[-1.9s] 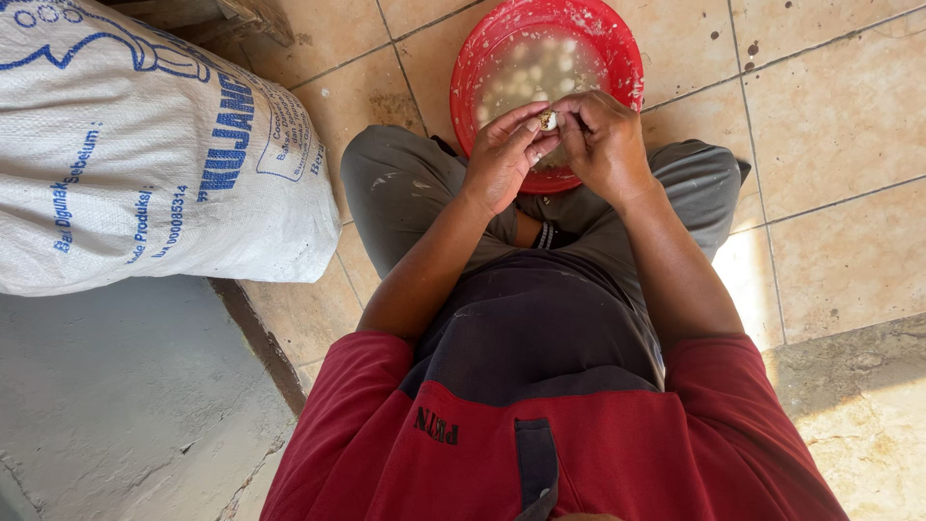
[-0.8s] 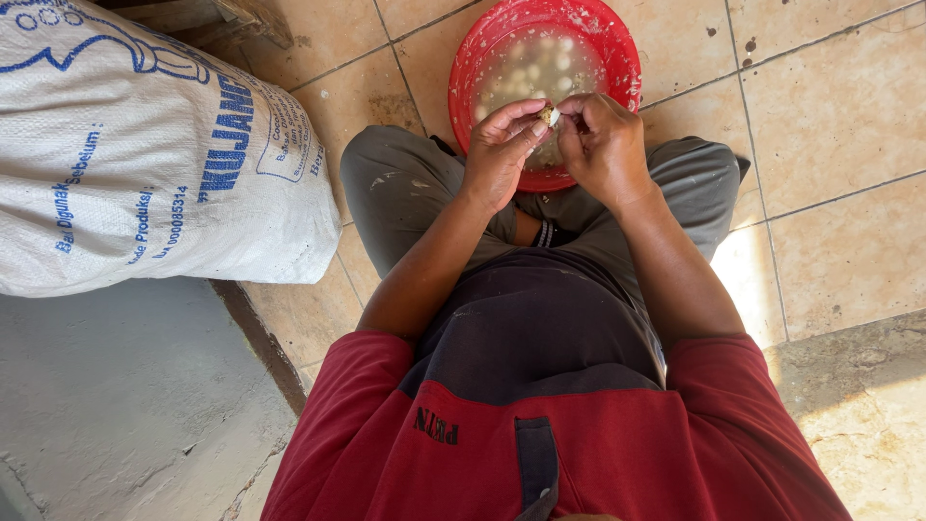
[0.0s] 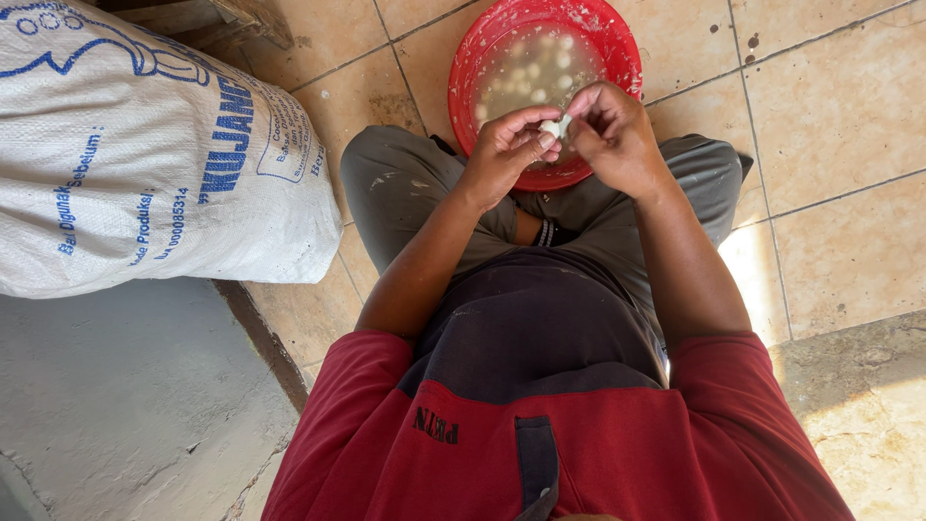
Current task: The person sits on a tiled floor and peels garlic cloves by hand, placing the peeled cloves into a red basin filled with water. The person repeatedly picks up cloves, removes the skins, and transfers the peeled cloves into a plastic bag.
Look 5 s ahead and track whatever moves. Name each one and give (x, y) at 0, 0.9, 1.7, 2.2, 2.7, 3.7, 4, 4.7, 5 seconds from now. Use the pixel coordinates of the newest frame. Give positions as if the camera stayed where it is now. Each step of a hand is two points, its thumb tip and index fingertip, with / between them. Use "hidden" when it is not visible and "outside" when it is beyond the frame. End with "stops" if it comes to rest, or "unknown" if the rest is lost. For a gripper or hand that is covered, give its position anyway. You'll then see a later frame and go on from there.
small speckled quail egg: (550, 130) (551, 120) (553, 117) (541, 114) (549, 123) (542, 120) (547, 125) (534, 108) hidden
left hand: (549, 136)/(560, 110) (553, 134)/(548, 107) (547, 130)/(555, 97) (533, 119)/(537, 98) (552, 138)/(545, 118) (531, 121)/(541, 110) (536, 121)/(545, 115) (528, 110)/(542, 92) (505, 67)/(508, 66)
right hand: (576, 126)/(573, 115) (570, 119)/(566, 111) (578, 119)/(581, 111) (573, 114)/(575, 109) (562, 119)/(567, 110) (587, 117)/(584, 103) (560, 123)/(560, 115) (599, 80)/(597, 79) (544, 151)/(538, 138)

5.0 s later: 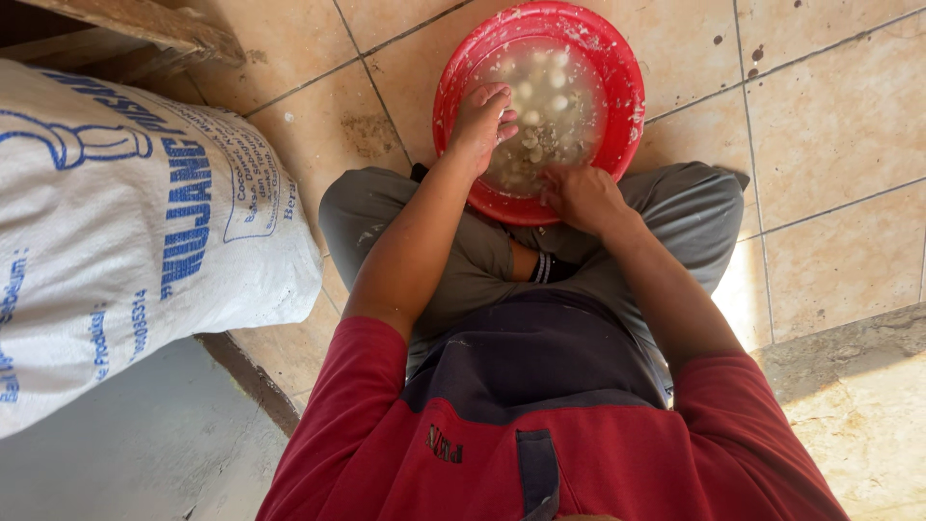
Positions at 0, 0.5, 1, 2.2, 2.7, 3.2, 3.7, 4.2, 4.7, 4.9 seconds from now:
small speckled quail egg: hidden hidden hidden (561, 178) (575, 200) (578, 208) (579, 237) (579, 231) (574, 222) (581, 225)
left hand: (506, 94)/(508, 88) (506, 78)/(496, 61) (496, 83)/(487, 74) (534, 182)/(534, 160) (568, 207)/(569, 178) (569, 217)/(574, 186) (555, 232)/(568, 225) (563, 230)/(585, 210) (556, 218)/(565, 191) (564, 224)/(567, 196)
right hand: (551, 195)/(545, 179) (540, 132)/(537, 131) (511, 164)/(499, 151) (565, 192)/(564, 176) (586, 217)/(585, 206) (583, 224)/(588, 216) (591, 234)/(595, 231) (585, 242)/(594, 238) (597, 241)/(601, 238) (599, 237)/(607, 235)

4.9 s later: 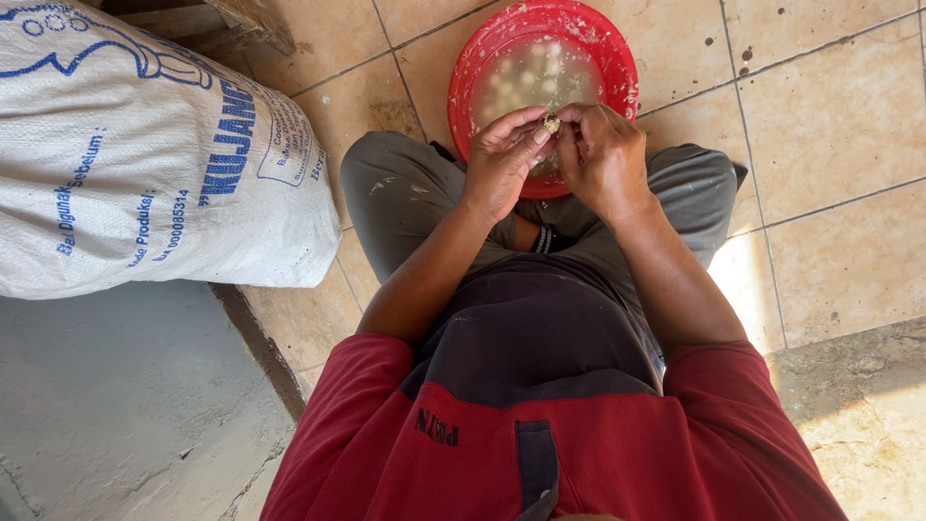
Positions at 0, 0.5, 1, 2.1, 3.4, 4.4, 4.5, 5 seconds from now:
small speckled quail egg: (551, 124) (552, 129) (545, 130) (552, 130) (549, 131) (553, 142) stops
left hand: (540, 134)/(543, 111) (536, 126)/(557, 112) (535, 133)/(548, 108) (539, 138)/(548, 114) (543, 142)/(543, 120) (537, 132)/(555, 120) (535, 133)/(553, 122) (542, 140)/(546, 132)
right hand: (563, 124)/(567, 116) (572, 133)/(575, 124) (587, 106)/(585, 100) (596, 116)/(587, 114) (566, 133)/(563, 124) (575, 136)/(575, 131) (587, 122)/(586, 118) (560, 142)/(561, 137)

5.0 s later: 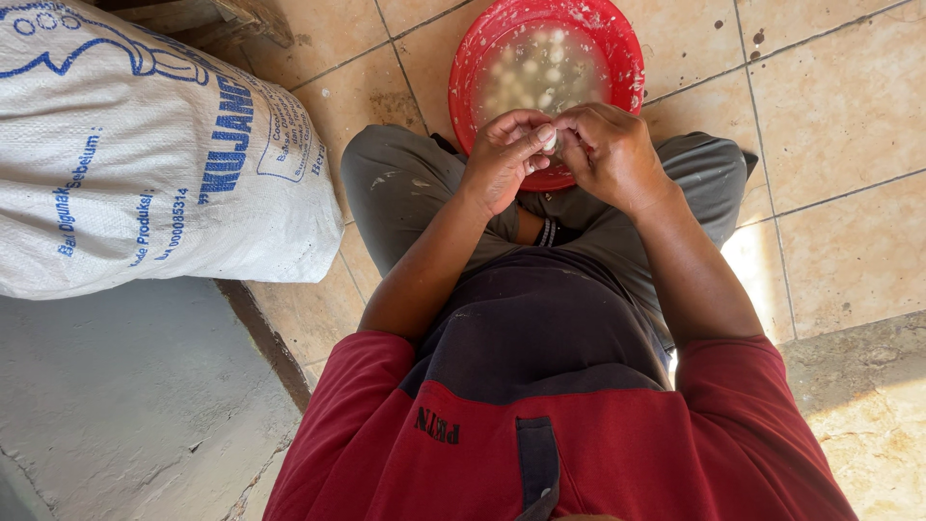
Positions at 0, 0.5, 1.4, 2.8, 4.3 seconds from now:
left hand: (542, 131)/(547, 123) (544, 135)/(556, 115) (543, 137)/(555, 116) (543, 131)/(545, 116) (558, 140)/(563, 110)
right hand: (561, 133)/(562, 128) (579, 116)/(585, 113) (577, 111)/(582, 100) (564, 134)/(572, 118) (589, 115)/(580, 120)

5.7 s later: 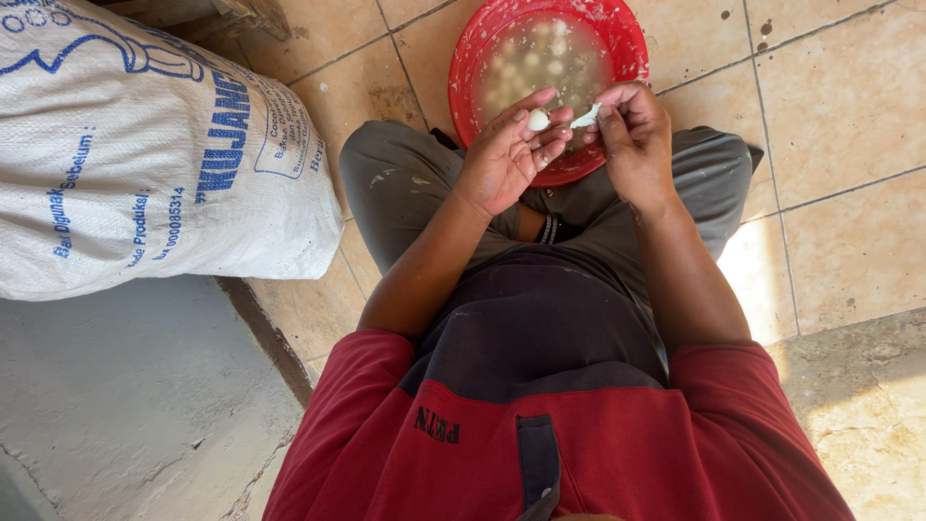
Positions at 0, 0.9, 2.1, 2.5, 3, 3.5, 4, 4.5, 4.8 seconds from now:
small speckled quail egg: (538, 120) (508, 96) hidden hidden hidden hidden hidden hidden hidden
small speckled quail egg: hidden hidden hidden hidden hidden (511, 141) (525, 134) (543, 124) (555, 128)
left hand: (521, 117)/(548, 92) (509, 89)/(519, 82) (505, 76)/(493, 74) (495, 102)/(497, 92) (565, 108)/(559, 64) (550, 125)/(590, 46) (512, 84)/(519, 69) (533, 132)/(537, 109) (549, 137)/(552, 115)
right hand: (605, 104)/(601, 101) (565, 68)/(557, 60) (535, 108)/(545, 95) (547, 114)/(547, 112) (513, 134)/(512, 119) (504, 142)/(506, 133) (498, 156)/(494, 144) (557, 122)/(549, 114) (563, 134)/(559, 124)

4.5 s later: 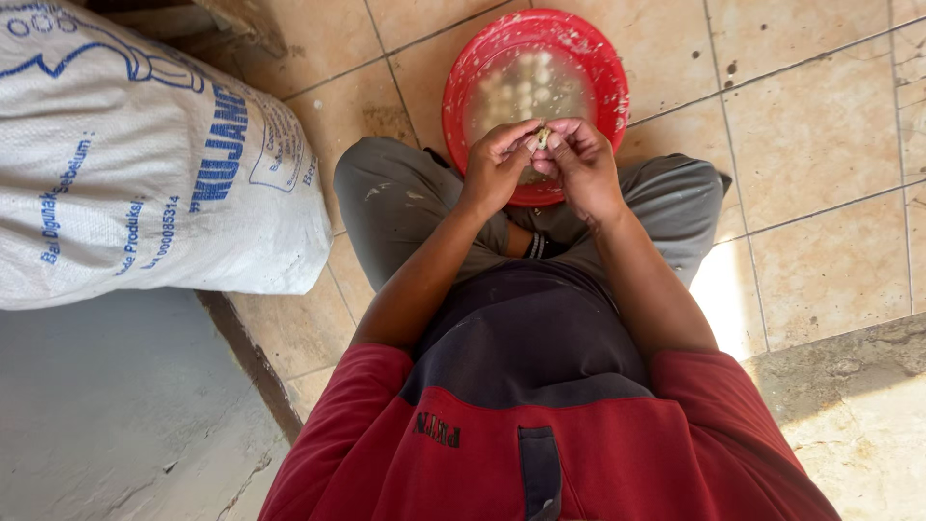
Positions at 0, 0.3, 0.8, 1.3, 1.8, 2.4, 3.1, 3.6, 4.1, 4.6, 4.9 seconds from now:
small speckled quail egg: (543, 139) (556, 142) (563, 146) (561, 134) (561, 142) (559, 146) (556, 151) (553, 140) (562, 152) stops
left hand: (533, 146)/(536, 124) (549, 151)/(552, 130) (544, 148)/(555, 131) (554, 149)/(558, 122) (557, 155)/(558, 132) (550, 150)/(565, 127) (556, 159)/(555, 138) (546, 146)/(555, 120) (562, 164)/(566, 139) (559, 160)/(561, 137) (559, 156)/(566, 133)
right hand: (555, 137)/(548, 129) (563, 147)/(559, 139) (576, 141)/(571, 134) (571, 141)/(571, 131) (572, 142)/(576, 134) (584, 130)/(585, 125) (568, 150)/(576, 143) (592, 144)/(587, 136) (575, 147)/(583, 142) (576, 149)/(578, 144) (582, 143)/(583, 139)

